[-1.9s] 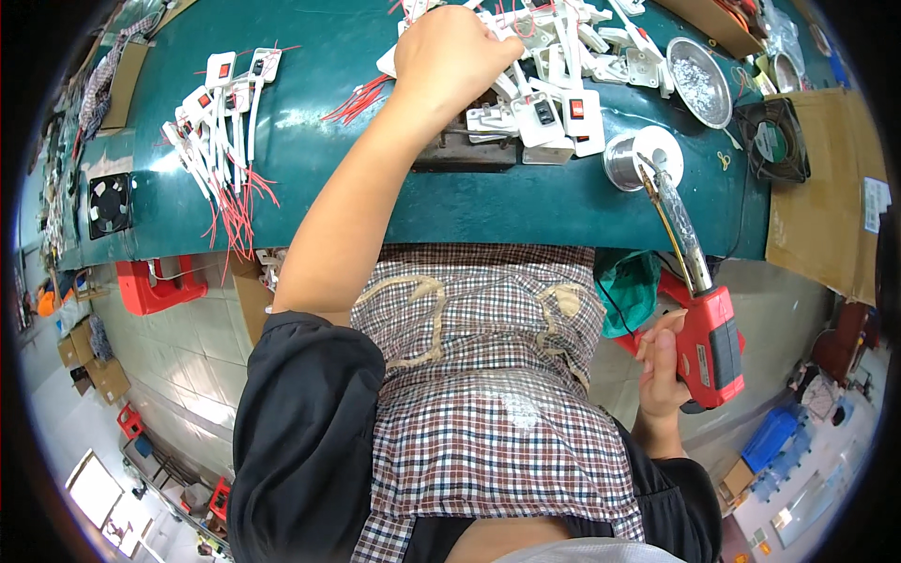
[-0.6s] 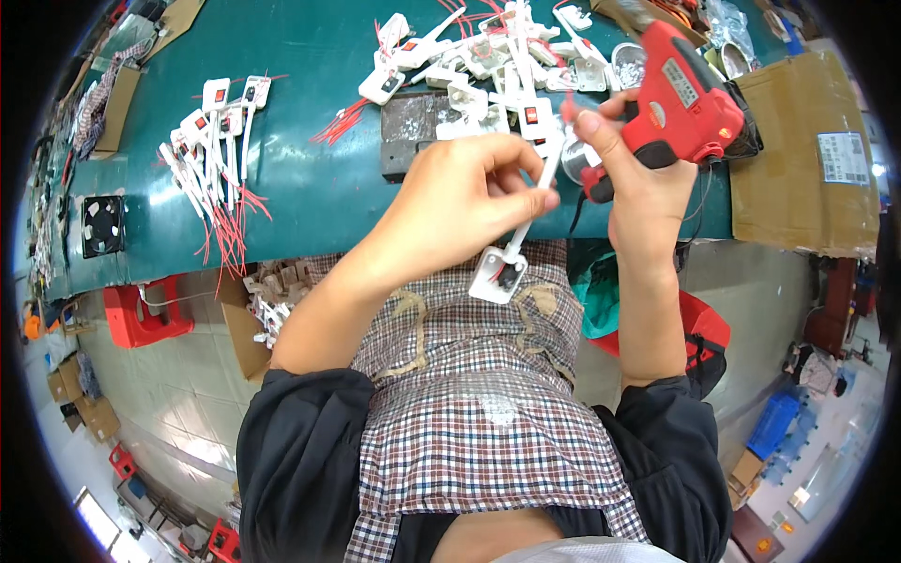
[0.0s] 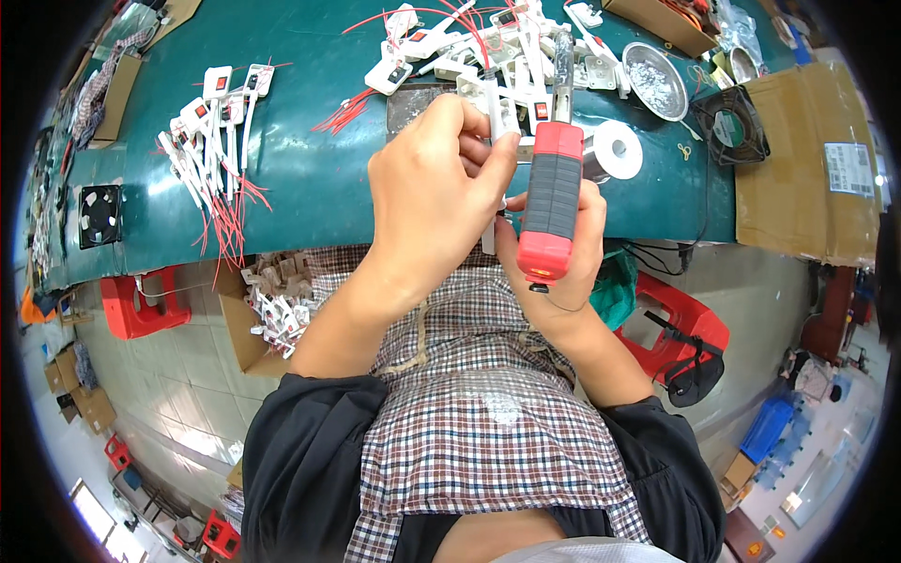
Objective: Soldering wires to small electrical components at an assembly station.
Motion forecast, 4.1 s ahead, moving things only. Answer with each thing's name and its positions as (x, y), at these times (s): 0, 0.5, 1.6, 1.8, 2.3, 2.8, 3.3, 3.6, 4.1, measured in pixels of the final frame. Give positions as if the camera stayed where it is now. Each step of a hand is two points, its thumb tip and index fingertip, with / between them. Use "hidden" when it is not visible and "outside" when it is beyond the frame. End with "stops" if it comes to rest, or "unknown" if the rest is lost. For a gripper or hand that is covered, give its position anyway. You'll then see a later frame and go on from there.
red soldering gun: (553, 176) (533, 183) (572, 214) (570, 211) (559, 211) (555, 215) (570, 199) (553, 218) (630, 250)
white switch housing with stem: (494, 183) (490, 197) (457, 192) (466, 188) (469, 196) (471, 195) (473, 197) stops
left hand: (512, 141)/(482, 140) (493, 144)/(465, 147) (473, 229)/(465, 220) (474, 223)/(467, 214) (459, 215)/(452, 210) (461, 216)/(455, 210) (465, 216)/(456, 211) (468, 215)/(458, 211) (470, 216)/(463, 216)
right hand: (501, 219)/(549, 179) (499, 215)/(535, 185) (485, 233)/(537, 204) (489, 231)/(539, 202) (493, 234)/(530, 202) (479, 243)/(527, 208) (497, 221)/(550, 195) (474, 249)/(525, 208) (539, 281)/(571, 243)

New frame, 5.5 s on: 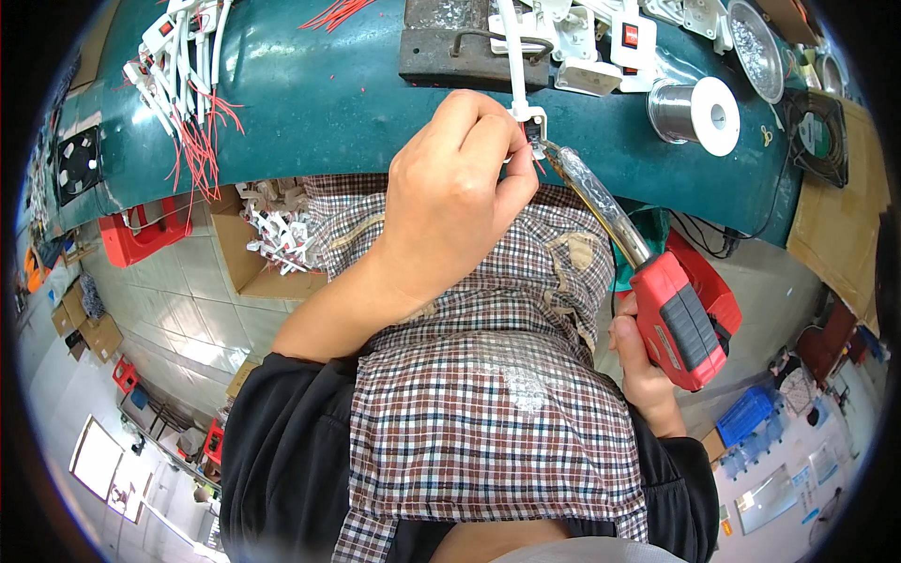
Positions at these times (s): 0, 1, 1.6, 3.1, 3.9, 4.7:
red soldering gun: (663, 293) (660, 292) (678, 299) (687, 293) (676, 300) (655, 291)
short red wire: hidden hidden hidden (360, 31) (509, 141) (532, 149)
left hand: (507, 148)/(509, 142) (514, 151)/(516, 144) (516, 151)/(518, 143) (353, 29)/(335, 32) (493, 147)/(482, 144) (513, 157)/(513, 162)
right hand: (603, 327)/(616, 307) (602, 325)/(617, 301) (615, 328)/(626, 310) (629, 320)/(641, 301) (616, 329)/(624, 311) (601, 322)/(612, 305)

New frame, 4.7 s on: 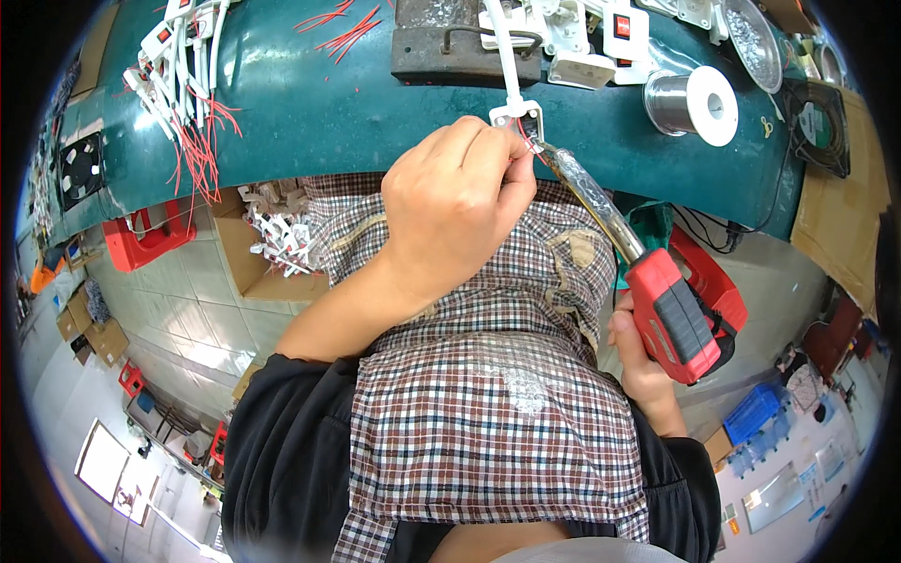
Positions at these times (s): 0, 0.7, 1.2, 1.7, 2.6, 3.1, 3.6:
red soldering gun: (657, 287) (660, 290) (680, 293) (700, 291) (727, 285) (743, 302) (777, 264)
white switch housing with stem: (518, 114) (518, 114) (518, 114) (516, 114) (163, 24) stops
right hand: (604, 320)/(615, 302) (605, 321)/(618, 300) (616, 322)/(626, 307) (641, 312)/(652, 301) (676, 303)/(682, 291) (691, 314)/(697, 307) (706, 263)/(721, 248)

